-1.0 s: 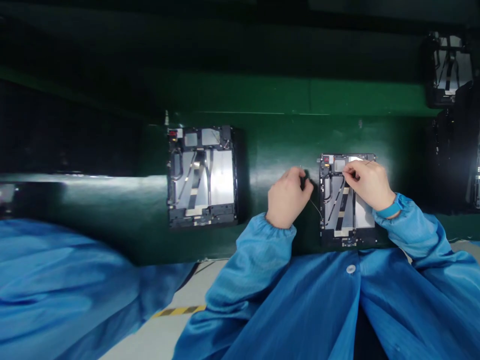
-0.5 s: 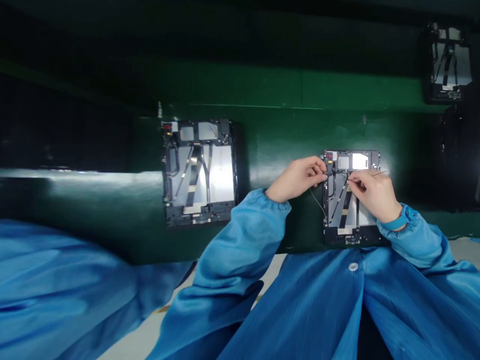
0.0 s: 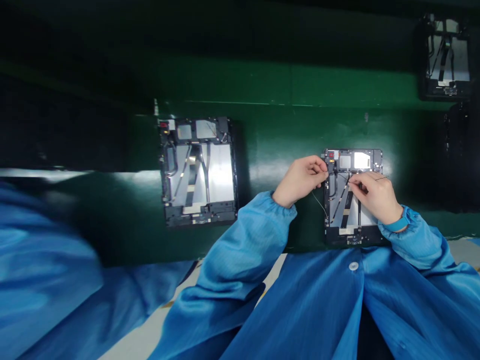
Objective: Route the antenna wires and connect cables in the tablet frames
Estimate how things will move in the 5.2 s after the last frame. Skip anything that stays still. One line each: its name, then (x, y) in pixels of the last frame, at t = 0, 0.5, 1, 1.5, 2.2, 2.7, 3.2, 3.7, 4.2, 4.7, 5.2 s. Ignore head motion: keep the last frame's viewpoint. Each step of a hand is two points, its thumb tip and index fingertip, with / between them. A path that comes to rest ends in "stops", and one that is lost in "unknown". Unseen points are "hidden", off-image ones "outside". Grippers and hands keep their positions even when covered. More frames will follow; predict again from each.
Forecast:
left hand: (327, 176)/(325, 174) (326, 165)/(326, 174) (329, 166)/(327, 172) (344, 189)/(344, 182) (365, 172)/(365, 175) (365, 170)/(365, 173) (373, 171)/(374, 171) (368, 166)/(365, 169) (368, 167)/(366, 170) (370, 167)/(368, 168) (310, 201)/(316, 201)
right hand: (352, 181)/(349, 185) (355, 184)/(350, 187) (361, 184)/(359, 187) (369, 175)/(363, 179) (379, 173)/(383, 170) (382, 173)/(389, 170) (384, 170)/(393, 169) (372, 172)/(379, 165) (373, 172)/(380, 166) (374, 172)/(380, 167) (347, 195)/(345, 188)

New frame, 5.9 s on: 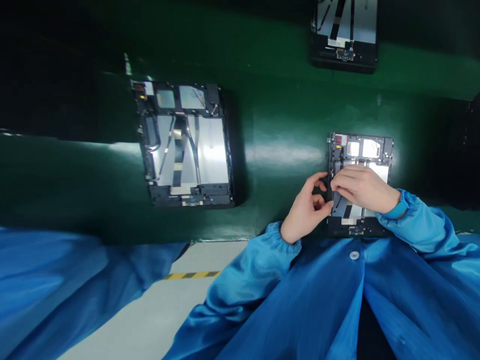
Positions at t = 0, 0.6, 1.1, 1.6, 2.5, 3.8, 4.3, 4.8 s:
open tablet frame: (345, 20) (345, 20) (345, 20) (345, 20) (345, 20) (345, 20) (331, 8) outside
open tablet frame: hidden hidden hidden outside outside (452, 54) (455, 33) (406, 133)
left hand: (332, 204)/(327, 175) (331, 197)/(326, 174) (332, 190)/(325, 174) (330, 180)/(324, 170) (337, 158)/(322, 153) (209, 39)/(204, 46) unknown
right hand: (334, 185)/(332, 194) (336, 179)/(332, 187) (337, 172)/(332, 179) (338, 161)/(332, 167) (345, 152)/(338, 151) (439, 87)/(440, 88) (442, 55)/(437, 66) (398, 168)/(399, 173)

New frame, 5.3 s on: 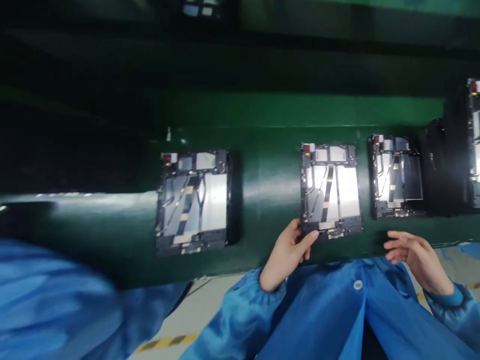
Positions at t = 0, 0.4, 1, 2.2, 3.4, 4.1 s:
open tablet frame: (331, 190) (329, 198) (332, 199) (331, 204) stops
left hand: (319, 231)/(312, 228) (312, 201)/(310, 198) (304, 198)/(305, 199) (316, 188)/(311, 182) (315, 177)/(317, 183) (326, 198)/(323, 190)
right hand: (398, 234)/(387, 234) (334, 175)/(330, 166) (336, 154)/(349, 152) (338, 184)/(334, 187) (347, 181)/(344, 182) (346, 174)/(338, 175)

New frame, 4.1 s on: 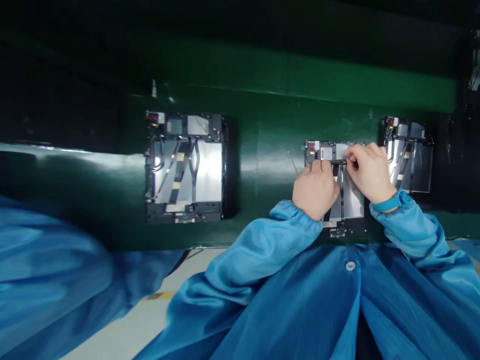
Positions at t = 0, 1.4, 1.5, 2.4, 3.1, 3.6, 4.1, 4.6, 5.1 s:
left hand: (330, 182)/(328, 173) (350, 162)/(351, 166) (351, 161)/(351, 166) (352, 158)/(350, 162) (325, 159)/(326, 151) (297, 191)/(305, 193) (312, 203)/(303, 173) (313, 210)/(307, 181) (313, 198)/(306, 179)
right hand: (354, 160)/(346, 160) (369, 169)/(365, 169) (369, 167)/(367, 167) (357, 162)/(360, 159) (361, 163)/(359, 160) (327, 193)/(323, 183) (325, 197)/(318, 202) (314, 183)/(310, 194) (314, 181)/(311, 190)

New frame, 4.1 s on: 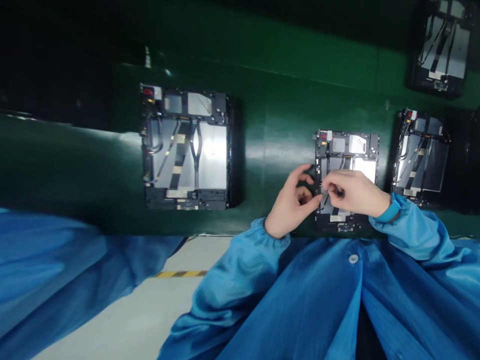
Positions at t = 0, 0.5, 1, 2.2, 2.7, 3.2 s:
left hand: (319, 195)/(311, 163) (320, 202)/(314, 172) (320, 190)/(313, 170) (319, 176)/(310, 169) stops
right hand: (333, 190)/(327, 195) (323, 175)/(317, 185) (323, 173)/(319, 182) (323, 161)/(316, 169) stops

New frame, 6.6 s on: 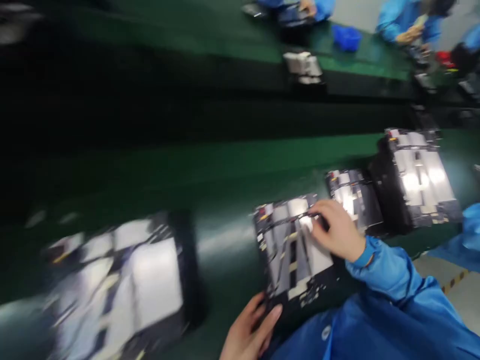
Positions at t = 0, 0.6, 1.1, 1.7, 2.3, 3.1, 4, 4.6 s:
left hand: (277, 301)/(277, 291) (269, 247)/(273, 246) (243, 275)/(244, 277) (262, 245)/(257, 240) (262, 239)/(260, 240) (280, 242)/(279, 237) (289, 239)/(290, 235) (306, 218)/(307, 222)
right hand: (310, 224)/(303, 214) (273, 205)/(279, 203) (277, 206)/(276, 210) (291, 239)/(289, 246) (296, 236)/(291, 242) (307, 217)/(300, 222) (323, 216)/(318, 213) (326, 215)/(322, 213)

